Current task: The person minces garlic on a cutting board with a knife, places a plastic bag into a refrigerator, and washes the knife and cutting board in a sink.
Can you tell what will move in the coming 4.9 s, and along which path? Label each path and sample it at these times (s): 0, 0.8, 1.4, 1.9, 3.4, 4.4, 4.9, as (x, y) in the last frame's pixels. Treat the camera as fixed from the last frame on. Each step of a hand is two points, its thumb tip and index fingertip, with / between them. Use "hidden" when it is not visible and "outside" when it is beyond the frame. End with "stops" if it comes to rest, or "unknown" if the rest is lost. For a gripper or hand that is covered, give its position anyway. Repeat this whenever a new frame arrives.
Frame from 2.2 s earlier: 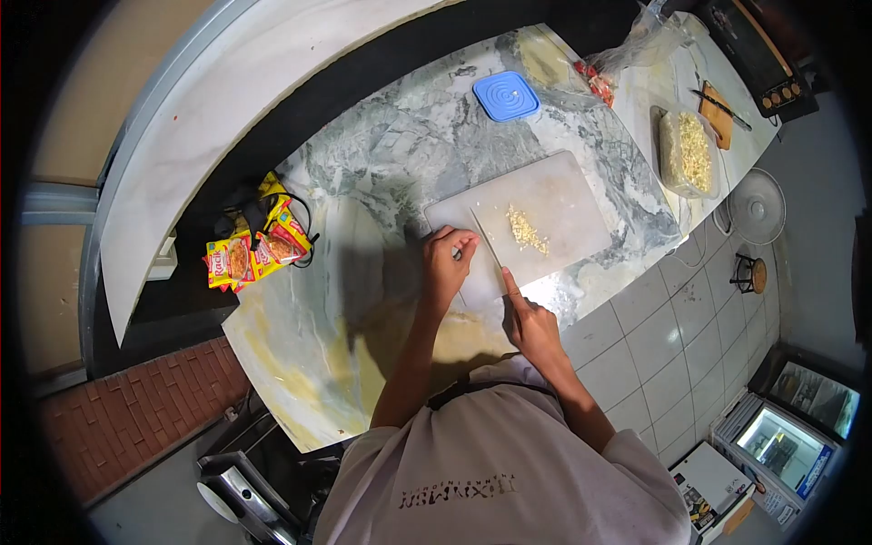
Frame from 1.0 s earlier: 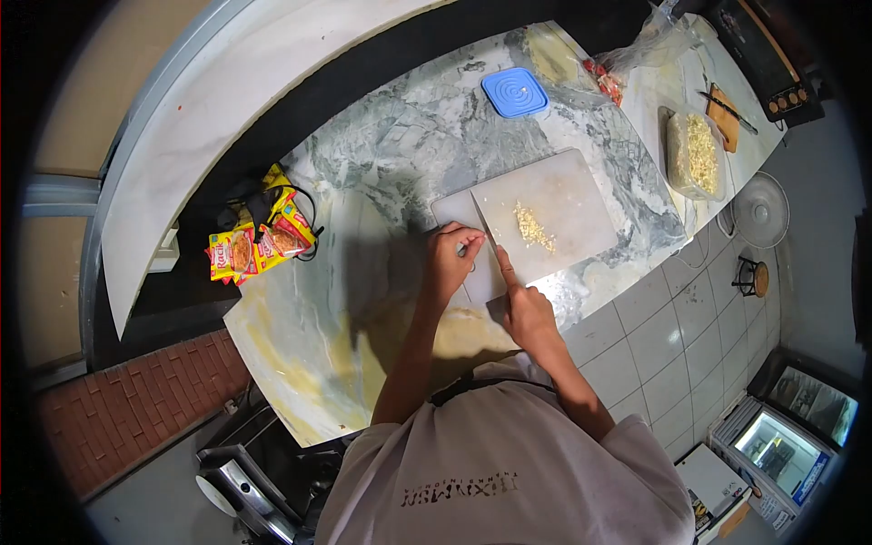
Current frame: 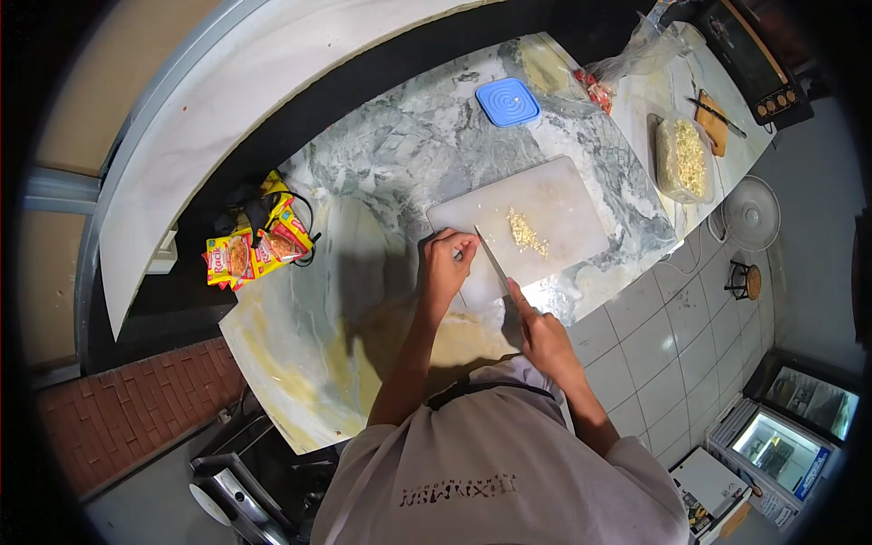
large kitchen knife: (499, 270) (505, 244) (517, 252) (502, 244) (567, 263) (610, 346) (677, 289)
white plastic cutting board: (519, 229) (519, 229) (519, 229) (519, 229) (524, 238) (542, 258) (575, 212)
pile of minced garlic: (525, 233) (525, 233) (525, 233) (525, 233) (525, 233) (552, 258) (588, 212)
left hand: (475, 243)/(475, 238) (472, 247)/(471, 234) (459, 251)/(460, 237) (456, 233)/(454, 215) (476, 277)/(454, 236) (510, 274)/(511, 279) (563, 236)/(562, 236)
right hand: (530, 329)/(520, 280) (523, 300)/(523, 254) (532, 291)/(534, 256) (512, 289)/(514, 252) (557, 304)/(569, 284) (595, 377)/(606, 360) (675, 316)/(671, 316)

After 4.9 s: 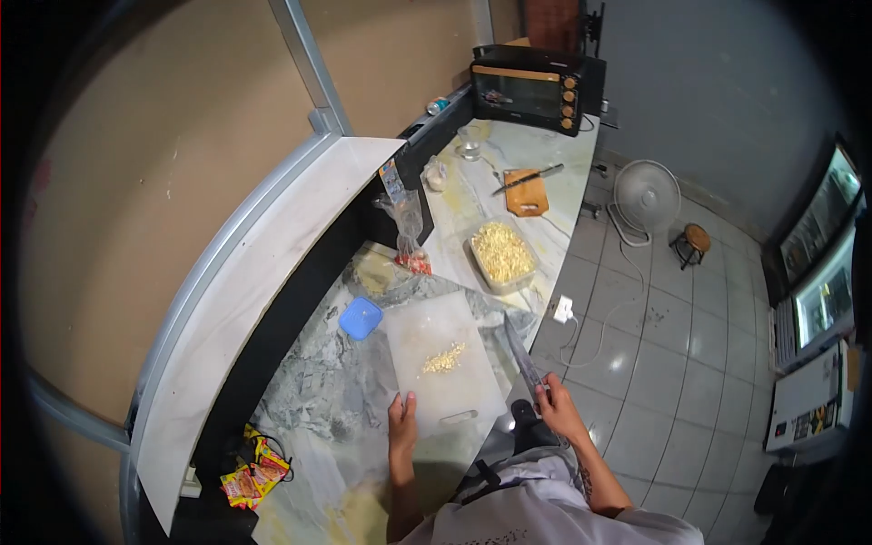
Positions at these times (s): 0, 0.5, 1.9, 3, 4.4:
large kitchen knife: (526, 364) (521, 286) (486, 280) (401, 339) (400, 294)
white plastic cutting board: (443, 362) (472, 280) (428, 350) (413, 349) (408, 290)
pile of minced garlic: (441, 360) (466, 282) hidden hidden hidden
left hand: (411, 393)/(417, 392) (451, 303)/(454, 304) (406, 386)/(411, 385) (437, 377)/(402, 369) (465, 293)/(459, 293)
right hand: (539, 383)/(540, 385) (539, 310)/(543, 313) (516, 307)/(510, 296) (460, 358)/(449, 336) (452, 163)/(448, 162)

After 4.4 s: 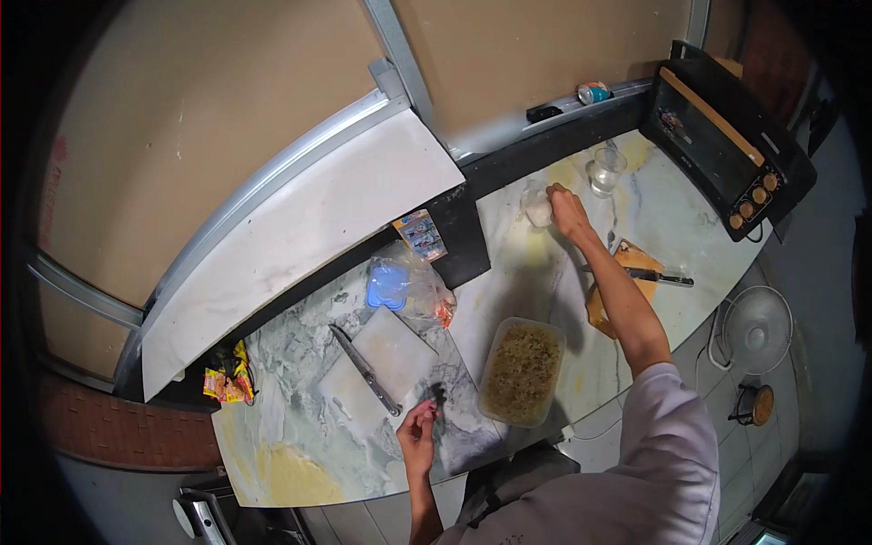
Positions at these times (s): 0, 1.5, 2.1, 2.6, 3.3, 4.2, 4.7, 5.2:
left hand: (429, 412)/(429, 401) outside unknown

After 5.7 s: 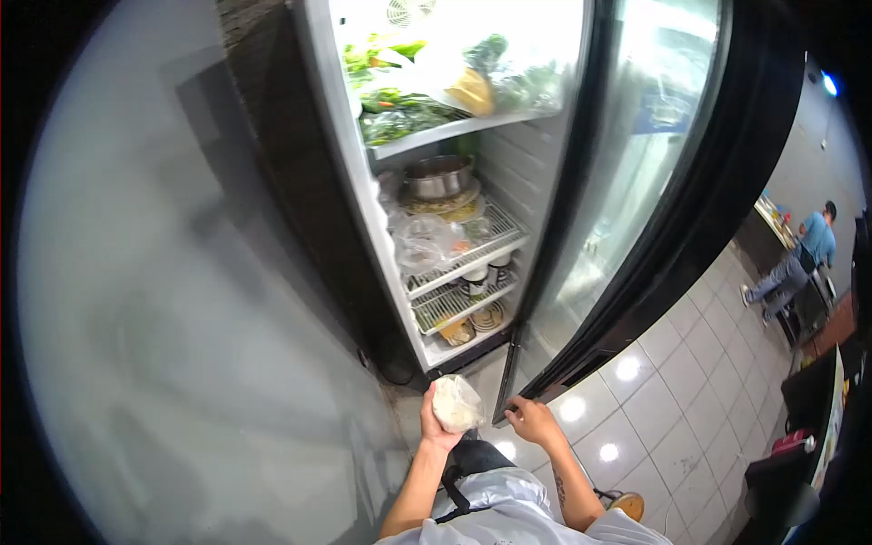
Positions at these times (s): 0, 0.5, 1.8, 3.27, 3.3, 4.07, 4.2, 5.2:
small plastic bag of white food: (456, 403) (511, 353) (503, 215) stops
black-framed glass refrigerator door: (640, 204) (683, 236) (646, 173) (675, 193) (675, 193) (682, 195) (682, 197) (485, 190)
left hand: (429, 382)/(452, 379) (493, 330)/(511, 330) (492, 290)/(499, 289) (603, 335)/(609, 335) (609, 333)/(615, 332) (702, 335)/(691, 304) (713, 347)/(702, 301) (405, 272)/(395, 266)
right hand: (507, 416)/(511, 402) (504, 373)/(523, 341) (582, 270)/(589, 254) (715, 273)/(731, 265) (715, 269)/(730, 260) (705, 326)/(704, 308) (696, 349)/(692, 338) (499, 386)/(497, 390)

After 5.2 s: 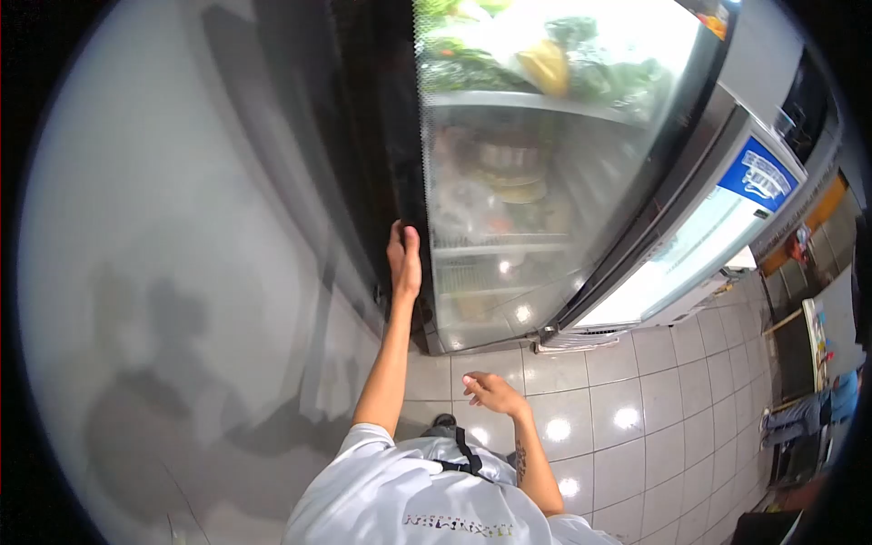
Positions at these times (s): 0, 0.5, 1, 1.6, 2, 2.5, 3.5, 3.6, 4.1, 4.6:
black-framed glass refrigerator door: (538, 177) (513, 159) (530, 287) stops
left hand: (410, 227)/(411, 217) (410, 204)/(394, 197) (577, 360)/(574, 354) (697, 534)/(691, 538) (738, 534)/(731, 540) outside unknown
right hand: (465, 379)/(465, 381) (506, 357)/(502, 361) (633, 419)/(630, 414) (689, 543)/(689, 544) outside outside unknown

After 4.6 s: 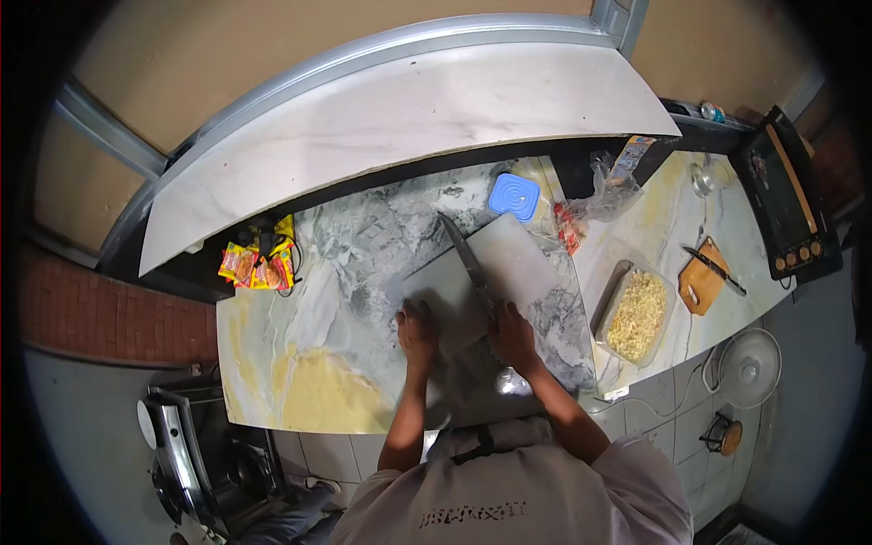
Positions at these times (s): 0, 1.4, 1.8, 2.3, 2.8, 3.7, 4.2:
large kitchen knife: (471, 267) (604, 448) outside outside outside outside outside
white plastic cutting board: (477, 283) (583, 405) outside outside outside outside outside
left hand: (429, 317)/(413, 296) (505, 402)/(524, 412) (628, 542)/outside outside outside unknown
right hand: (492, 323)/(500, 303) (585, 498)/(591, 499) outside outside outside unknown

